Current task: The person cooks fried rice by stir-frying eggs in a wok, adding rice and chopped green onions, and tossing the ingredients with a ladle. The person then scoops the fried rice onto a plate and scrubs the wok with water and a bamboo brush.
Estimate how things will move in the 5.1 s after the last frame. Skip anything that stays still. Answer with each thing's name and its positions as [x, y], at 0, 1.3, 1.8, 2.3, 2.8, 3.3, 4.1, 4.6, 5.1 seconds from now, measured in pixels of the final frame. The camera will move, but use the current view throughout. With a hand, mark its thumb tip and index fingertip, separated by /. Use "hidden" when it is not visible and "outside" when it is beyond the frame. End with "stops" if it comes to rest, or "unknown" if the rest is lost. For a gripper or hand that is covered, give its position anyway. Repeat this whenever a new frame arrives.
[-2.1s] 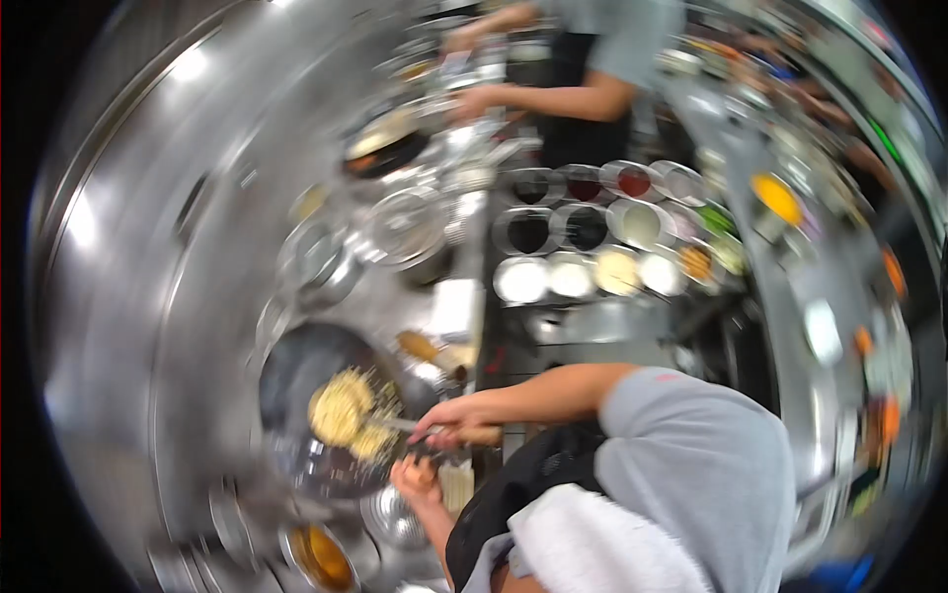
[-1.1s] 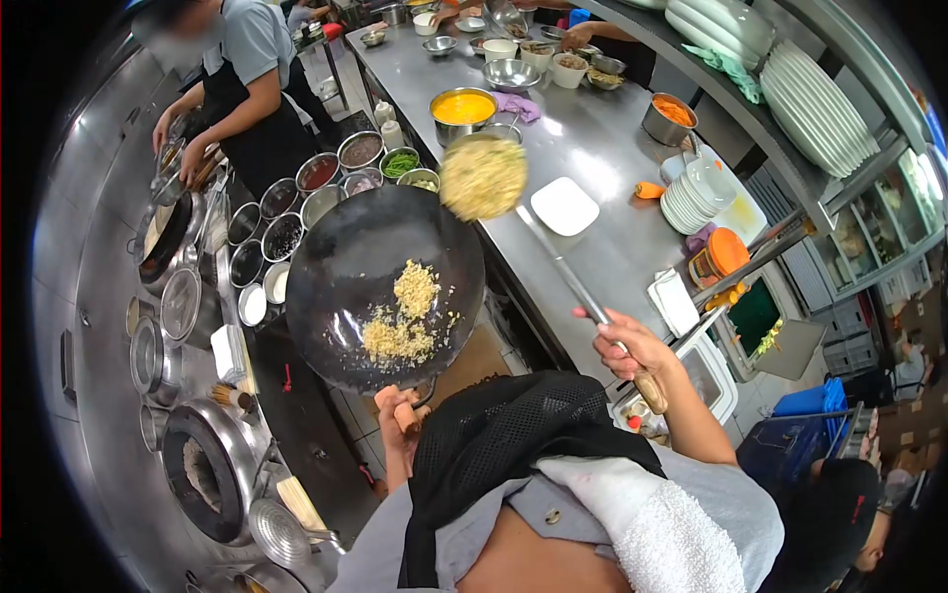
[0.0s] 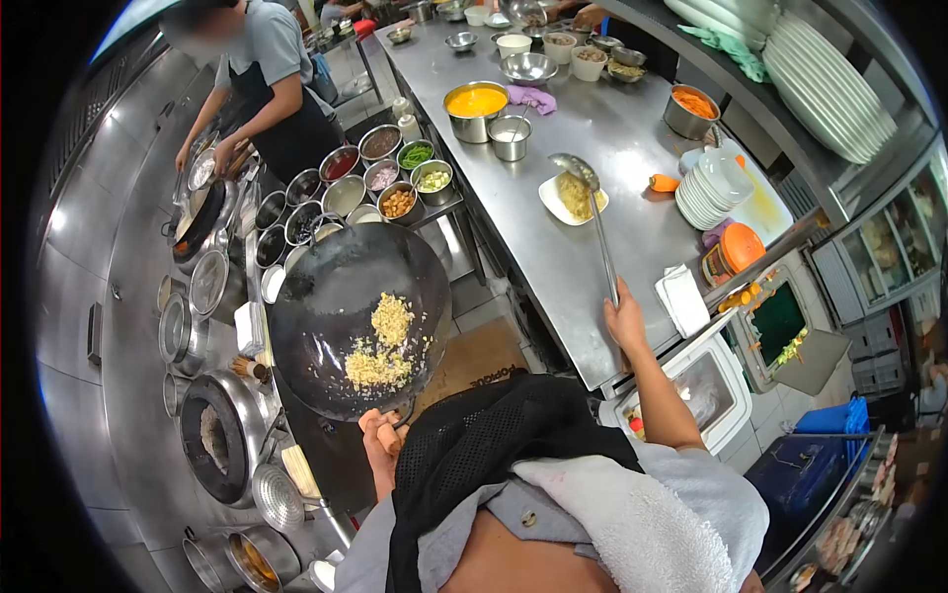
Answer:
black wok: [360, 322] [358, 325] [379, 338] [384, 342] [393, 401] [337, 383] [332, 357] [294, 361] [236, 399]
metal ladle with wooden handle: [603, 249] [452, 391] [446, 480] [414, 441] [579, 342] [616, 258] [584, 231] [367, 375] [243, 372]
folded orange cloth: [388, 436] [378, 439] [387, 481] [394, 478] [400, 491] [370, 471] [378, 452] [362, 453] [267, 456]
left hand: [379, 415]/[389, 413] [364, 423]/[366, 426] [372, 465]/[374, 457] [396, 472]/[395, 463] [394, 468]/[396, 466] [367, 456]/[370, 454] [370, 440]/[370, 433] [340, 436]/[354, 423] [253, 452]/[257, 443]
right hand: [609, 300]/[620, 276] [511, 481]/[513, 450] [523, 509]/[533, 447] [434, 469]/[437, 487] [590, 363]/[592, 353] [619, 279]/[625, 265] [595, 295]/[605, 260] [441, 355]/[414, 338] [288, 372]/[281, 364]

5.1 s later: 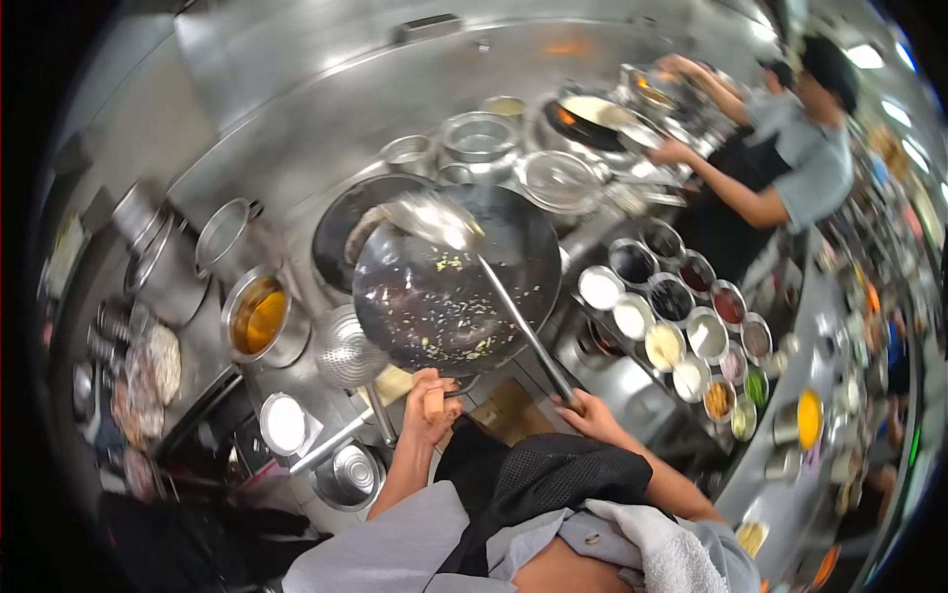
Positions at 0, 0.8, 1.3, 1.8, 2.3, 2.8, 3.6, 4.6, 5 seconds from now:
black wok: [458, 279] [380, 228] stops
metal ladle with wooden handle: [507, 302] [433, 138] [427, 148] [497, 134] [479, 145] [471, 217] [424, 241] [424, 241] [415, 236]
folded orange cloth: [434, 399] [411, 266] [461, 414] [457, 418] [457, 491] [416, 511] [450, 509] [434, 526] [434, 510]
left hand: [431, 379]/[441, 374] [402, 250]/[400, 252] [456, 397]/[460, 399] [473, 409]/[454, 419] [470, 472]/[462, 480] [425, 501]/[420, 506] [474, 509]/[465, 506] [456, 519]/[451, 520] [437, 495]/[441, 502]
right hand: [559, 412]/[561, 393] [449, 145]/[452, 147] [428, 128]/[430, 127] [499, 138]/[498, 140] [493, 126]/[480, 131] [494, 219]/[473, 223] [538, 308]/[526, 317] [530, 317]/[530, 333] [440, 225]/[432, 244]

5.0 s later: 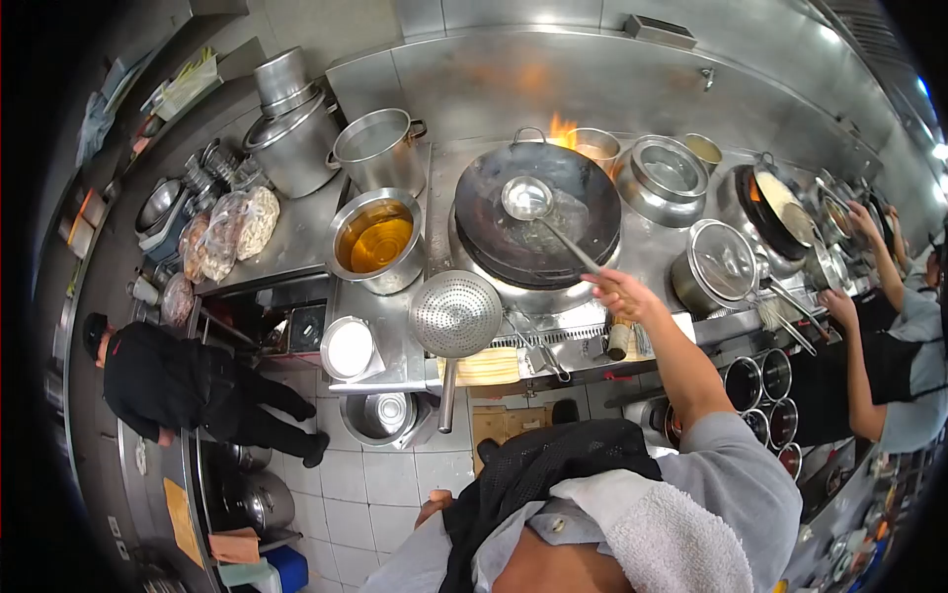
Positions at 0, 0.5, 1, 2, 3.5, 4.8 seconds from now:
metal ladle with wooden handle: [570, 246] [636, 189] [681, 180] [642, 249] [670, 314] [670, 314]
bamboo wok brush: [621, 335] [621, 335] [621, 335] [621, 335] [531, 231] [580, 243]
folded orange cloth: [440, 497] [445, 500] [438, 495] [426, 487] [458, 483] [419, 485]
left hand: [451, 486]/[451, 493] [462, 478]/[462, 486] [509, 469]/[511, 478] [442, 484]/[435, 481] [471, 476]/[463, 477] [419, 470]/[420, 471]
right hand: [607, 263]/[589, 276] [660, 239]/[663, 226] [691, 176]/[688, 180] [659, 275]/[644, 272] [550, 235]/[544, 221] [586, 239]/[582, 223]

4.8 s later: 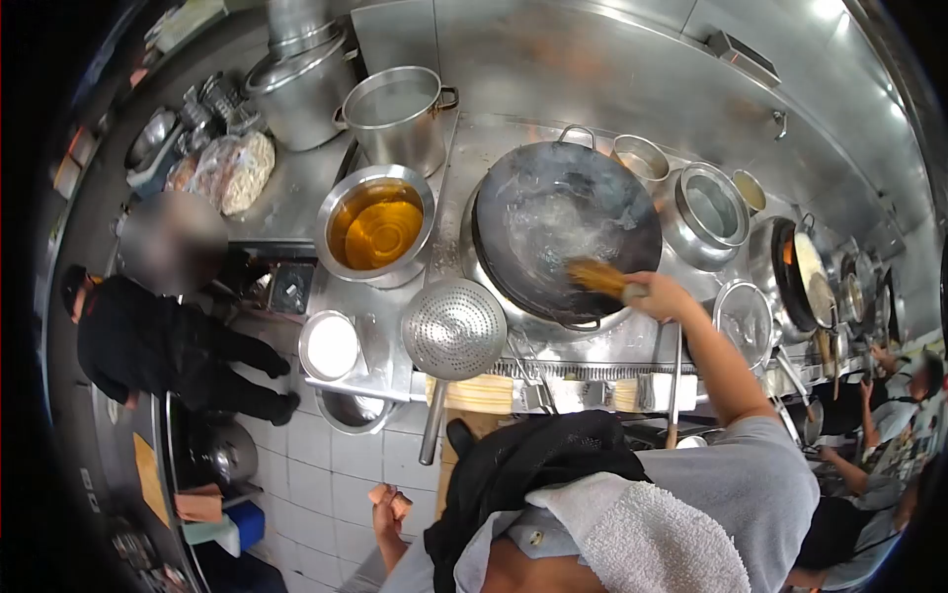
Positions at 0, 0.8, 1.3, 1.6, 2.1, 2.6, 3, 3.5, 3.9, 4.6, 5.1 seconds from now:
black wok: [567, 230] [567, 230] [567, 229] [572, 230] [563, 245] [572, 243] [601, 232] [585, 235] [580, 234] [566, 240] [633, 289]
bamboo wok brush: [609, 282] [670, 265] [631, 387] [621, 400] [658, 405] [642, 371] [615, 329] [601, 304] [566, 326] [652, 360] [639, 351]
folded orange cloth: [391, 500] [519, 384] [580, 335] [562, 335] [537, 362] [562, 372] [602, 352] [557, 367] [521, 354] [485, 353] [518, 389]
left hand: [393, 486]/[393, 485] [519, 374]/[520, 365] [582, 304]/[582, 311] [566, 307]/[567, 310] [549, 334]/[549, 335] [575, 344]/[572, 347] [618, 339]/[612, 339] [571, 361]/[562, 342] [535, 351]/[528, 331] [498, 348]/[490, 331] [527, 399]/[511, 365]
right hand: [624, 296]/[623, 272] [699, 294]/[693, 277] [639, 414]/[651, 394] [628, 436]/[640, 419] [671, 455]/[678, 432] [692, 423]/[683, 389] [665, 366]/[648, 341] [652, 347]/[640, 322] [624, 378]/[618, 338] [656, 393]/[659, 367] [626, 364]/[640, 337]

